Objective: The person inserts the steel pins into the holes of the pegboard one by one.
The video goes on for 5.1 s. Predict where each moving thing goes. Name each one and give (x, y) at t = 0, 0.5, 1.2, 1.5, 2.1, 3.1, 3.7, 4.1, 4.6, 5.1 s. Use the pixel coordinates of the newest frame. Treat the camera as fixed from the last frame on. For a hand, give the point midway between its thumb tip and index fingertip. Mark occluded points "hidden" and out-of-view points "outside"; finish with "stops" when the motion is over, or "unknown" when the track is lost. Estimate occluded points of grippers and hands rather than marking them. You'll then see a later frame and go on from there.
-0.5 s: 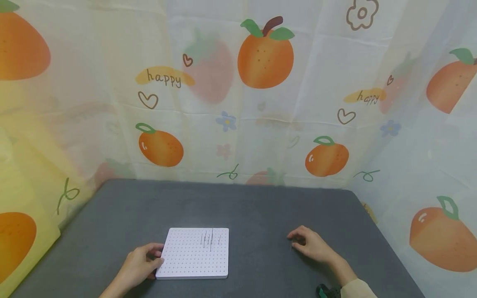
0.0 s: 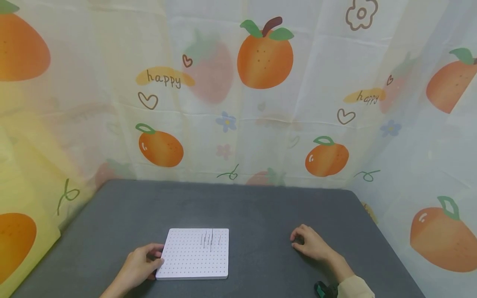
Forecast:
thin steel pin: (288, 243) (289, 243) (288, 242) (288, 243) (288, 243) (281, 237) (265, 238) (253, 239) (239, 241) (226, 244)
right hand: (287, 242) (287, 241) (286, 242) (286, 243) (286, 243) (276, 233) (260, 234) (249, 234) (235, 236) (223, 239)

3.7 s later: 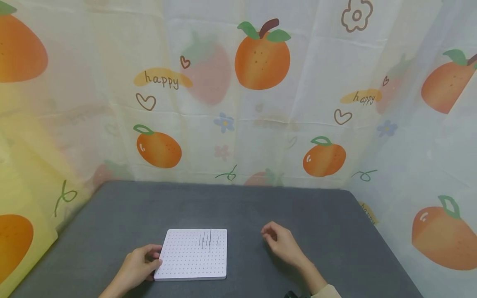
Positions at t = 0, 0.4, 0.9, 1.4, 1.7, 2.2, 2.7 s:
thin steel pin: (263, 238) (251, 239) (238, 241) (224, 245) (221, 247) (217, 247) hidden
right hand: (258, 234) (247, 234) (233, 236) (221, 240) (217, 241) (213, 243) unknown

